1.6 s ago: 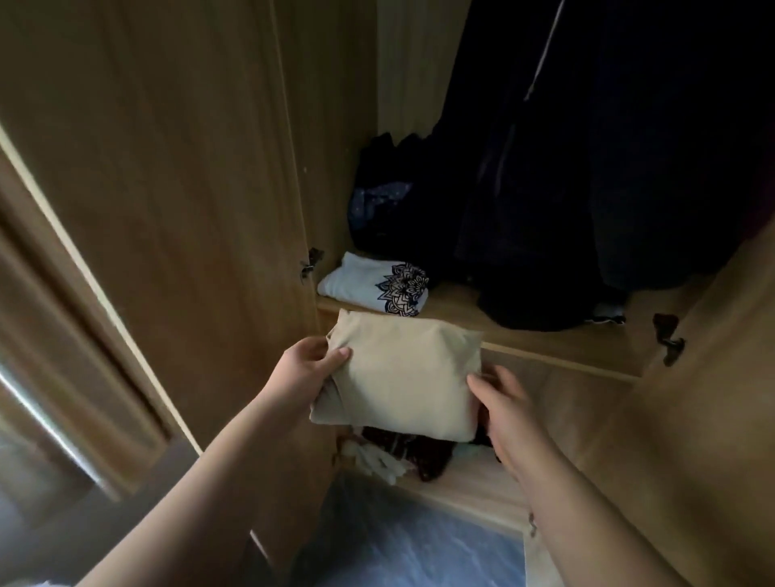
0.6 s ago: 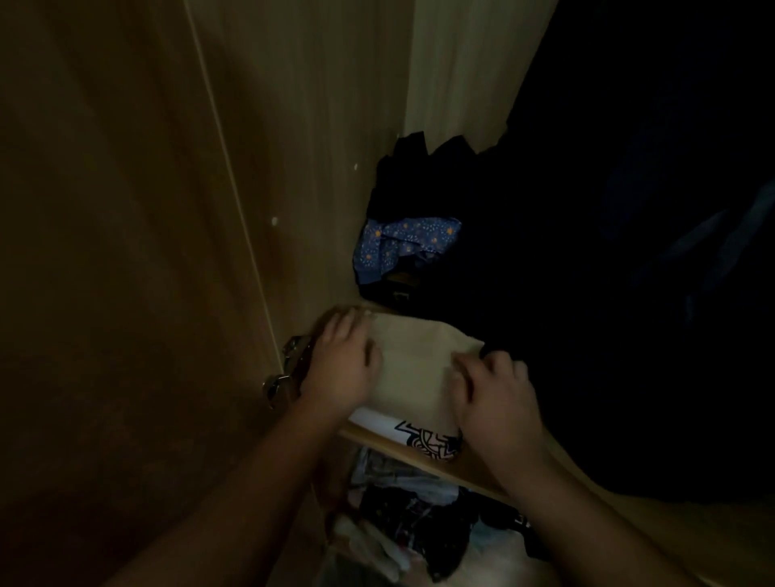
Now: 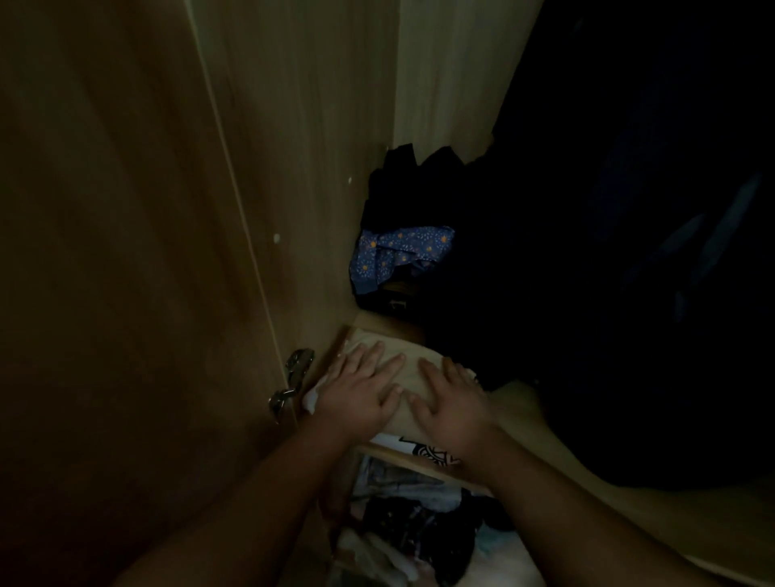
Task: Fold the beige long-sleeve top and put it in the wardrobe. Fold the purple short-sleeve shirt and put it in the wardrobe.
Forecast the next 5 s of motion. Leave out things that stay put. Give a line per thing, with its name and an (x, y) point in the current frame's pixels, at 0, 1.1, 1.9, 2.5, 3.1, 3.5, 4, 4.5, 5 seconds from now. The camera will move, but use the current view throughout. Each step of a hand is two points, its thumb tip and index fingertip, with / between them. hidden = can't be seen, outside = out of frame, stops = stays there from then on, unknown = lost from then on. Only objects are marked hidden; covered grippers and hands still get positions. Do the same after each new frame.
left hand: (398, 386)/(399, 352) outside unknown

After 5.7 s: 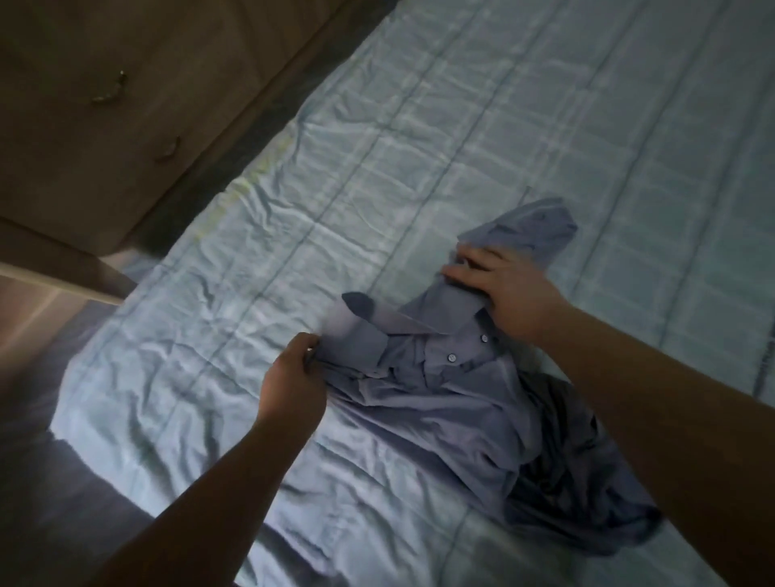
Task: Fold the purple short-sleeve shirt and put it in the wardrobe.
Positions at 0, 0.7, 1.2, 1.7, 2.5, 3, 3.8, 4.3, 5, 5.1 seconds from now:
purple short-sleeve polo shirt: (478, 399) outside hidden hidden hidden hidden outside (771, 442) outside outside
left hand: (309, 360)/(326, 350) (306, 401)/(379, 408) unknown
right hand: (489, 303)/(451, 277) outside unknown

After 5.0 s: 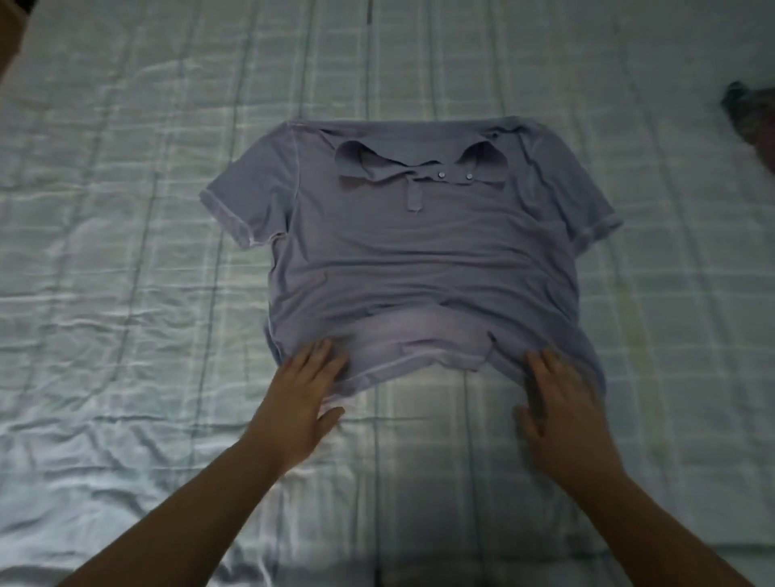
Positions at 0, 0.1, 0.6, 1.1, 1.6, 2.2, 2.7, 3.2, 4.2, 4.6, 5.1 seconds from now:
purple short-sleeve polo shirt: (424, 254) (423, 256) (420, 299) (414, 323) (420, 330) (418, 271) (426, 247) (428, 249) (403, 262) (403, 262) (384, 247)
left hand: (341, 402)/(342, 356) (322, 401)/(333, 354) (306, 463)/(308, 415) (212, 491)/(260, 439) (333, 394)/(358, 328) (560, 216)/(557, 186) (579, 229)/(577, 202) (602, 254)/(599, 200) (375, 261)/(365, 226) (213, 213)/(191, 205) (225, 209)/(225, 218)
right hand: (522, 410)/(533, 356) (535, 418)/(544, 363) (614, 469)/(575, 417) (588, 562)/(554, 483) (619, 435)/(610, 370) (598, 218)/(611, 227) (644, 187)/(652, 195) (604, 207)/(612, 189) (403, 230)/(399, 206) (271, 209)/(273, 190) (264, 216)/(282, 186)

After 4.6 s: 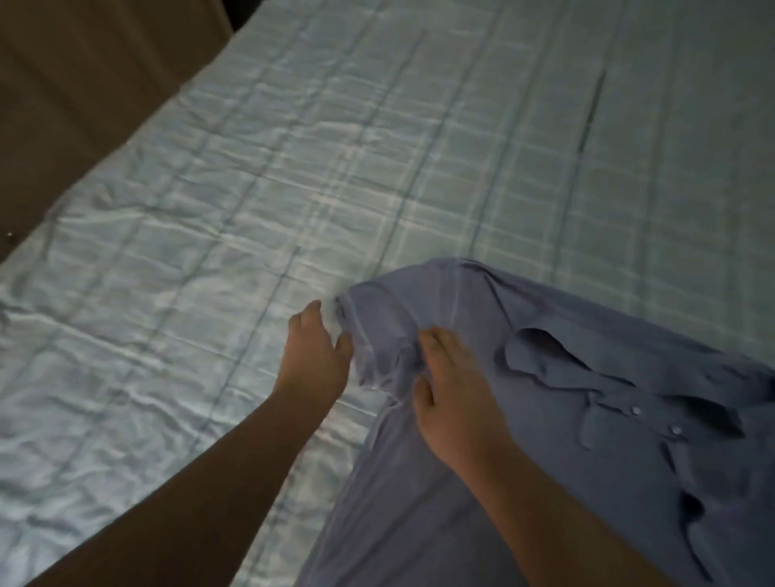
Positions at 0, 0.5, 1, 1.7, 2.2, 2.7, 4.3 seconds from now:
purple short-sleeve polo shirt: (557, 484) (540, 467) (544, 476) (554, 575) outside outside (613, 524)
left hand: (347, 334)/(324, 310) (358, 324)/(352, 330) (353, 290)/(361, 273) outside outside outside (412, 319)/(424, 318)
right hand: (424, 374)/(427, 337) (401, 356)/(430, 319) (395, 355)/(420, 313) outside outside outside outside

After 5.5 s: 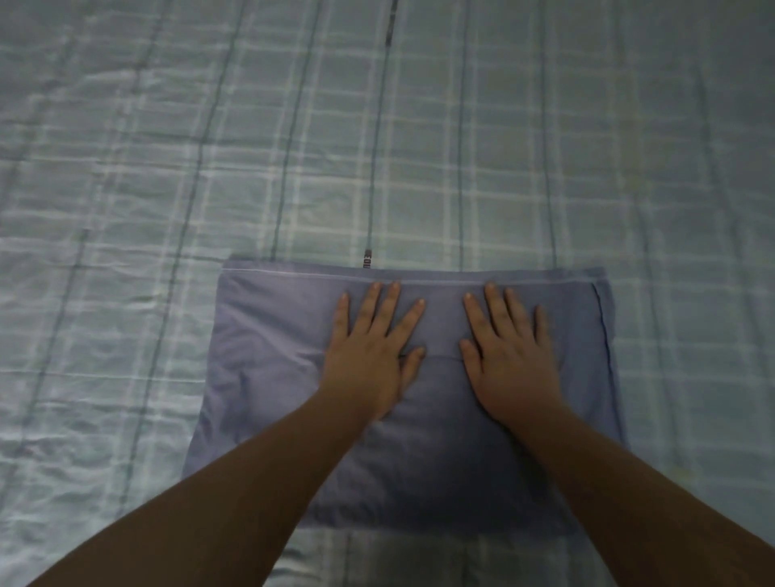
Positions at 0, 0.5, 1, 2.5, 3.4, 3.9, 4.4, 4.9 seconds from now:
purple short-sleeve polo shirt: (418, 393) (418, 393) (441, 387) (301, 384) (303, 391) (317, 539) outside (322, 503)
left hand: (418, 347)/(414, 302) (514, 340)/(511, 304) (625, 347)/(577, 294) (233, 295)/(221, 258) (223, 518)/(248, 460) outside outside (225, 440)/(208, 406)
right hand: (468, 341)/(476, 299) (583, 434)/(590, 390) (597, 465)/(607, 461) (182, 562)/(186, 457) (382, 520)/(353, 465) outside outside (432, 435)/(433, 436)

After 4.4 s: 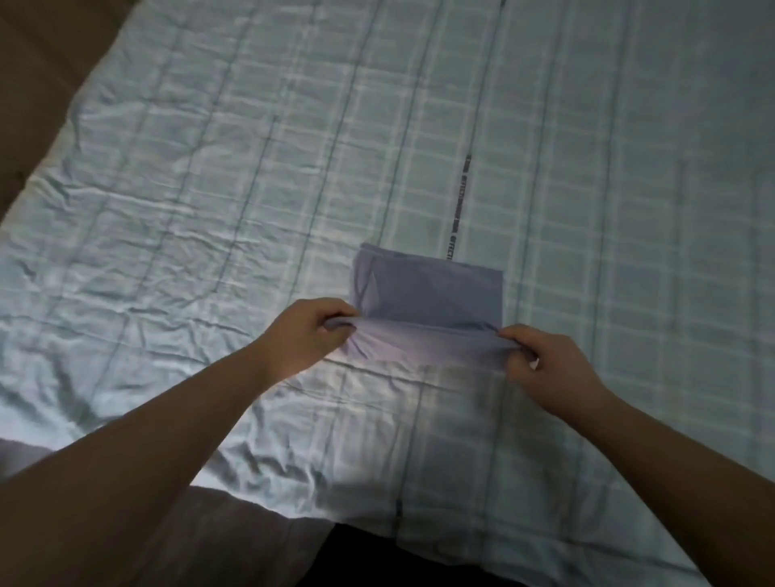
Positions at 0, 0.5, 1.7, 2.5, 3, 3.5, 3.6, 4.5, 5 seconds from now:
purple short-sleeve polo shirt: (427, 312) (428, 297) (427, 296) (29, 396) hidden hidden hidden hidden hidden
left hand: (349, 330)/(360, 326) (371, 249)/(360, 230) (370, 288)/(362, 296) unknown
right hand: (512, 351)/(492, 336) (502, 273)/(500, 278) (479, 304)/(488, 313) (424, 324)/(374, 255) unknown

